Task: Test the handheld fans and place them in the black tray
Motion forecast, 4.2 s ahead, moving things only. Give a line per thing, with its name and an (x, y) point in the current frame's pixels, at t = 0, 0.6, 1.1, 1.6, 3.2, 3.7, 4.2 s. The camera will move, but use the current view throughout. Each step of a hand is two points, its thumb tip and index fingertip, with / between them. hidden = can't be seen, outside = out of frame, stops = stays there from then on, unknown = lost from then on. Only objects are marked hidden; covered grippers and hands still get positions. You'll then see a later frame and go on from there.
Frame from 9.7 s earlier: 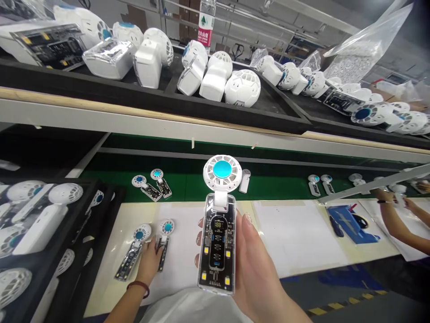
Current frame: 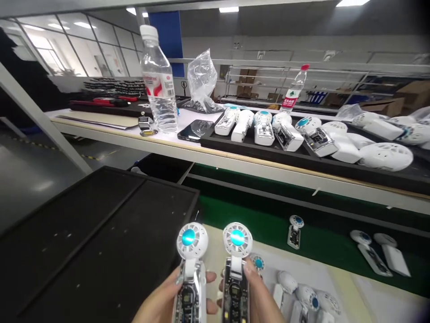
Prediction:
white handheld fan: (191, 278) (16, 307) (29, 253) (73, 184) hidden hidden hidden
white handheld fan: (236, 274) (98, 314) (96, 259) (94, 195) hidden hidden hidden
white handheld fan: (295, 231) (295, 231) (295, 231) (295, 231) (231, 214) (222, 228) (207, 250)
white handheld fan: (370, 252) (370, 252) (370, 252) (370, 252) (370, 252) (370, 252) (281, 235)
left hand: (179, 268)/(197, 260) (46, 269)/(70, 275) (35, 248)/(69, 226) (75, 185)/(86, 176) unknown
right hand: (232, 264)/(225, 252) (123, 266)/(83, 278) (85, 235)/(93, 237) (89, 194)/(75, 193) (230, 219)/(236, 214) unknown

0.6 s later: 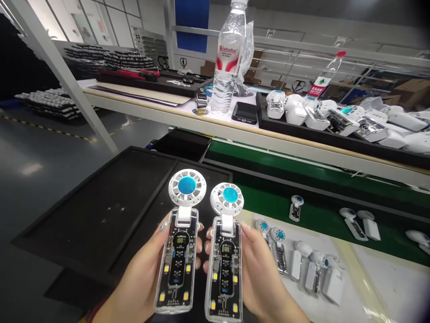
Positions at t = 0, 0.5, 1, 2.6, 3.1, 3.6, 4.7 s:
white handheld fan: (180, 247) (139, 215) (115, 162) hidden hidden hidden (113, 158)
white handheld fan: (226, 256) (190, 220) (136, 170) hidden hidden hidden (121, 166)
white handheld fan: (296, 208) (296, 208) (296, 208) (243, 196) (241, 204) (239, 218) (214, 238)
white handheld fan: (353, 223) (353, 223) (353, 223) (353, 223) (353, 223) (293, 212) (278, 236)
left hand: (176, 222)/(200, 227) (137, 210)/(150, 194) (114, 161)/(121, 153) unknown
right hand: (240, 221)/(215, 229) (192, 198)/(184, 203) (136, 170)/(123, 168) (251, 199)/(256, 195) unknown

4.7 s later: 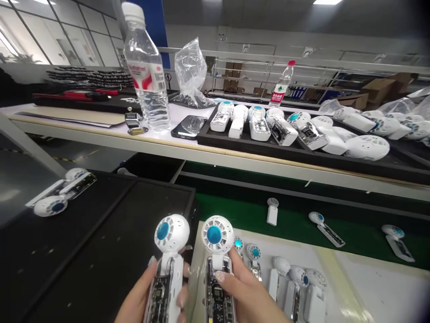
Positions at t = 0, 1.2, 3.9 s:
white handheld fan: (168, 274) (58, 197) (79, 192)
white handheld fan: (218, 274) hidden (88, 200)
white handheld fan: (326, 230) hidden (258, 212)
left hand: (166, 257)/(185, 251) (62, 209)/(79, 196) unknown

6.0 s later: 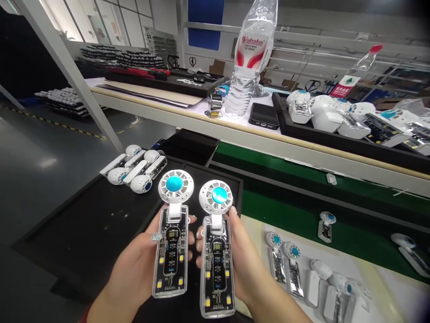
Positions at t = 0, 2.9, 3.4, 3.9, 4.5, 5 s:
white handheld fan: (172, 238) hidden hidden hidden (64, 206) (64, 206)
white handheld fan: (216, 251) hidden hidden hidden (78, 219) (78, 219)
white handheld fan: hidden (288, 204) (325, 206) (281, 225) (256, 252) (211, 246)
white handheld fan: hidden hidden hidden (376, 237) hidden (302, 248)
left hand: (164, 231)/(182, 206) (286, 204)/(281, 203) (305, 188)/(318, 201) (273, 204)/(283, 208) (284, 223)/(275, 221) (215, 232)/(210, 218)

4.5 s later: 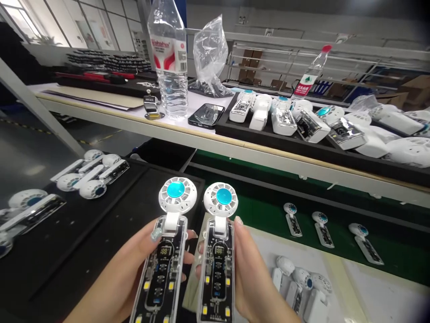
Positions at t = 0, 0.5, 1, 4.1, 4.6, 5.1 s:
white handheld fan: (166, 256) (134, 250) (56, 224) (38, 216) stops
white handheld fan: (218, 256) (125, 252) (45, 247) (46, 235) stops
white handheld fan: hidden hidden hidden (213, 232) (195, 248) (177, 253)
white handheld fan: hidden hidden hidden hidden (232, 250) (219, 251)
left hand: (167, 227)/(184, 224) (122, 238)/(133, 224) (33, 233)/(36, 231) (204, 217)/(214, 216) (184, 224)/(207, 241) (175, 246)/(190, 244)
right hand: (235, 219)/(206, 235) (180, 219)/(177, 226) (114, 231)/(135, 223) unknown

